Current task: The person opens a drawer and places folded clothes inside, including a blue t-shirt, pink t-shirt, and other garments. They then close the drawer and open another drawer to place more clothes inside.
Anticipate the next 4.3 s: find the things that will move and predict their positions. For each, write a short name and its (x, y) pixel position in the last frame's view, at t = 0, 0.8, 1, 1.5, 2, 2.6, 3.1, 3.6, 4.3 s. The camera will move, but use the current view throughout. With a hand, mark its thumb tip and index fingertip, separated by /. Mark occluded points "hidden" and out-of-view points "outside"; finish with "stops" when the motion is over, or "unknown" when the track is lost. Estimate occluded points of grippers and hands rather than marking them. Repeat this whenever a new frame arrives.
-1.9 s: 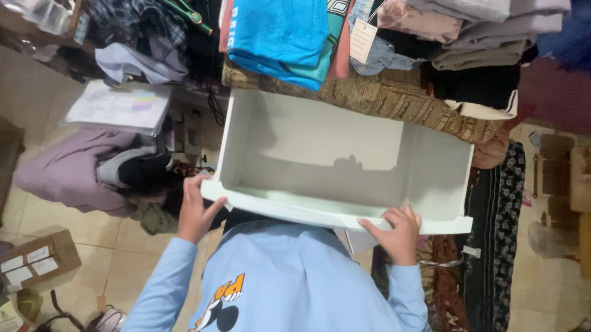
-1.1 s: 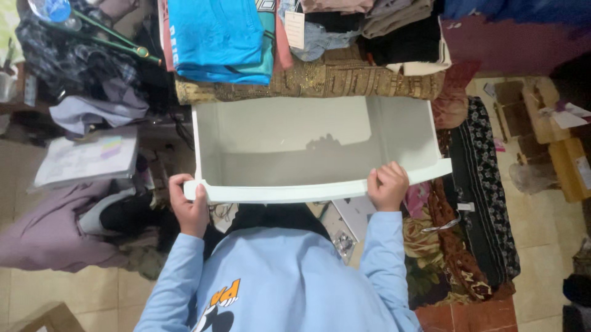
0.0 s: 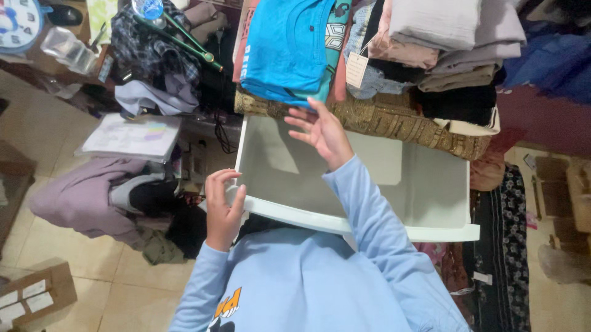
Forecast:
white plastic drawer: (351, 183) (329, 191) (329, 191) (329, 191) (329, 191) (329, 191) (338, 186) (345, 179) (338, 178)
folded blue and teal t-shirts: (291, 48) (291, 48) (291, 48) (268, 40) (253, 49) (282, 184) (368, 174) (371, 186) (383, 171)
left hand: (243, 186)/(237, 176) (255, 179)/(236, 152) (260, 194)/(256, 169) (272, 175)/(271, 156) (225, 130)/(264, 130) (256, 218)/(262, 196) (293, 245)/(274, 240) (298, 241)/(276, 231) (300, 222)/(277, 214)
right hand: (314, 101)/(302, 102) (311, 118)/(293, 118) (323, 122)/(306, 115) (300, 65)/(274, 69) (292, 92)/(268, 95) (310, 180)/(301, 173) (383, 173)/(379, 171) (378, 207)/(391, 205) (406, 213)/(408, 225)

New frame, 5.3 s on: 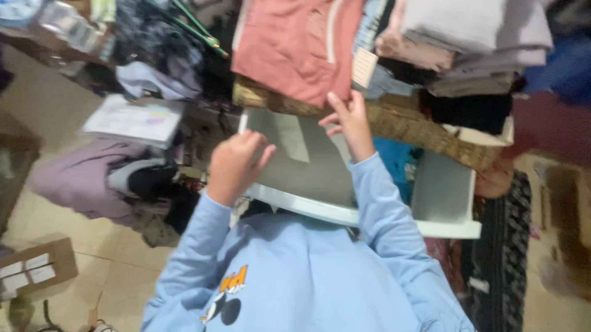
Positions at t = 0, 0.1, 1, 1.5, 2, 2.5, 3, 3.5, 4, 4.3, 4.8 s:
folded pink t-shirt: (295, 48) (293, 44) (245, 178) (306, 189) (357, 204) (400, 185) (389, 173) (390, 175) (396, 174) (404, 184) (400, 171)
left hand: (274, 150)/(263, 149) (265, 164)/(258, 164) (216, 162)/(244, 151) (266, 170)/(297, 171) (324, 158)/(354, 169) (365, 172)/(364, 170) (368, 164)/(362, 163) (362, 182)/(357, 184) (386, 200)/(390, 178) (403, 194)/(412, 165) (327, 172)/(323, 143)
right hand: (333, 97)/(341, 90) (328, 83)/(328, 84) (293, 214)/(286, 195) (346, 210)/(356, 186) (389, 208)/(391, 209) (432, 177)/(441, 163) (417, 180)/(425, 158) (413, 176)/(417, 184) (413, 177)/(415, 177) (420, 175)/(419, 168) (490, 82)/(526, 52)

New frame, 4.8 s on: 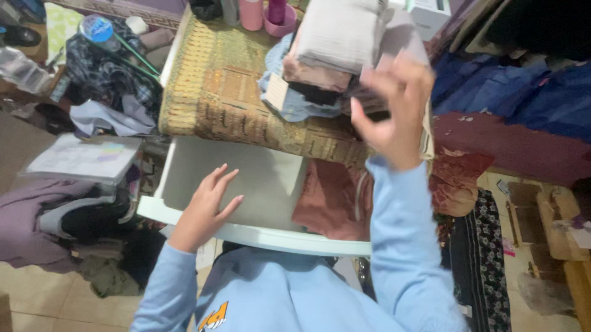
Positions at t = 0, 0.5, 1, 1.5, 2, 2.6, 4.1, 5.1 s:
folded light grey cloth: (340, 32) (346, 29) (255, 163) (263, 206) (275, 191) (274, 208) (275, 209) (247, 212)
folded pink floral cloth: (316, 74) (316, 74) (316, 74) (316, 74) (316, 74) (316, 74) (316, 74) (293, 85)
left hand: (241, 200)/(235, 171) (219, 207)/(221, 182) (158, 153)/(230, 155) (243, 191)/(245, 164) (264, 174)/(266, 165) (268, 196)/(270, 188) (289, 64)/(300, 74) (260, 119)/(263, 97)
right hand: (356, 104)/(366, 76) (372, 45)/(369, 20) (280, 170)/(284, 152) (298, 189)/(290, 176) (323, 181)/(324, 171) (319, 207)/(329, 193) (303, 202)/(296, 197) (321, 150)/(310, 132)

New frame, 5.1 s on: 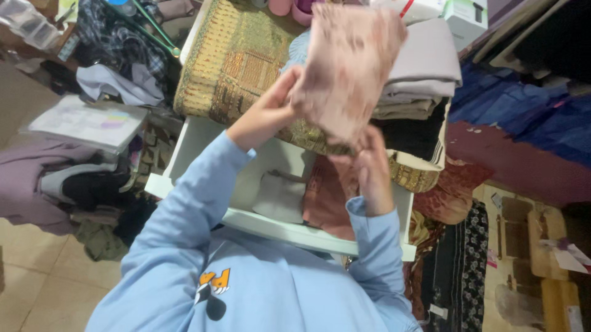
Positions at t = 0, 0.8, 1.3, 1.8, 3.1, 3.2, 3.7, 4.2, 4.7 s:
folded pink floral cloth: (346, 74) (288, 156) (282, 197) (277, 198) (267, 189) stops
folded black cloth: (351, 85) (351, 85) (351, 85) (351, 85) (359, 36) (335, 63) (285, 160) (288, 197) (284, 205)
left hand: (306, 106)/(312, 83) (257, 194)/(264, 182) (243, 188)/(244, 178) (247, 187)/(246, 176) (252, 190)/(254, 182) (249, 171)/(264, 168) (262, 156)/(273, 151) (276, 195)/(266, 201) (281, 198)/(286, 185)
right hand: (363, 145)/(351, 125) (297, 159)/(292, 146) (276, 198)/(277, 193) (280, 192)/(288, 183) (374, 66)/(371, 17) (357, 104)/(348, 54) (327, 177)/(322, 136) (300, 203)/(302, 201) (294, 207)/(304, 211)

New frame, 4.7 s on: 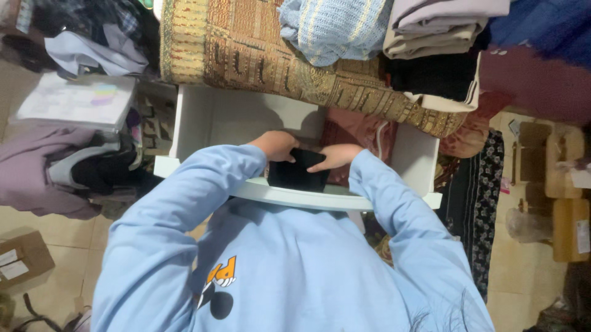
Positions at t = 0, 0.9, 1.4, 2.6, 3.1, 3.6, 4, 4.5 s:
folded mauve cloth: (448, 13) (448, 13) outside (243, 122) (280, 139) (294, 116) stops
left hand: (294, 163)/(298, 148) (302, 171)/(312, 144) (305, 160)/(309, 123) (250, 144)/(257, 130) (264, 160)/(254, 136) (262, 153)/(259, 138) (265, 154)/(263, 139) (267, 157)/(267, 143)
right hand: (310, 172)/(320, 173) (356, 72)/(363, 54) outside (286, 139)/(292, 111) (298, 147)/(291, 125) (308, 118)/(307, 116) (306, 117)/(311, 110) (286, 137)/(292, 117)

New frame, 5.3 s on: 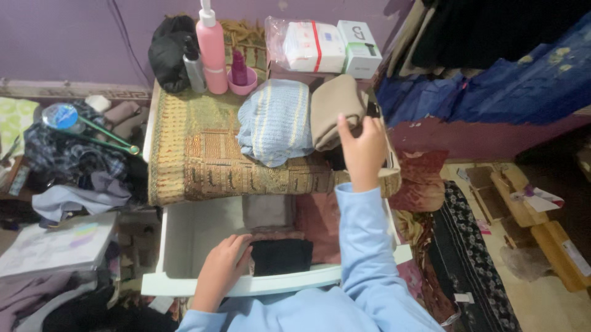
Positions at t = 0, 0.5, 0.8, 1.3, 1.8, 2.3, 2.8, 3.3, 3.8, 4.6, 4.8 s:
folded beige cloth: (335, 111) (345, 116) (334, 155) (268, 223) (277, 220) (276, 217) (276, 217) (275, 222) (279, 216) hidden hidden
folded black cloth: (334, 159) (334, 159) (334, 159) (334, 159) (334, 159) (334, 159) (334, 159) (334, 159) (347, 126) (280, 218) (278, 227)
left hand: (250, 249)/(249, 238) (248, 251)/(249, 239) (260, 242)/(279, 233) (246, 228)/(254, 214) (252, 220)/(244, 214) (259, 216)/(257, 213) (263, 209)/(255, 202) (266, 210)/(258, 203) (274, 235)/(267, 220) (235, 218)/(257, 204) (271, 236)/(268, 211)
right hand: (339, 118)/(357, 128) (367, 119)/(366, 119) (373, 152)/(366, 135) (307, 221)/(300, 207) (294, 221)/(289, 210) (294, 219)/(292, 210) (298, 211)/(302, 204) (302, 223)/(296, 213) (356, 130)/(375, 126) (315, 201)/(316, 188) (292, 206)/(293, 203)

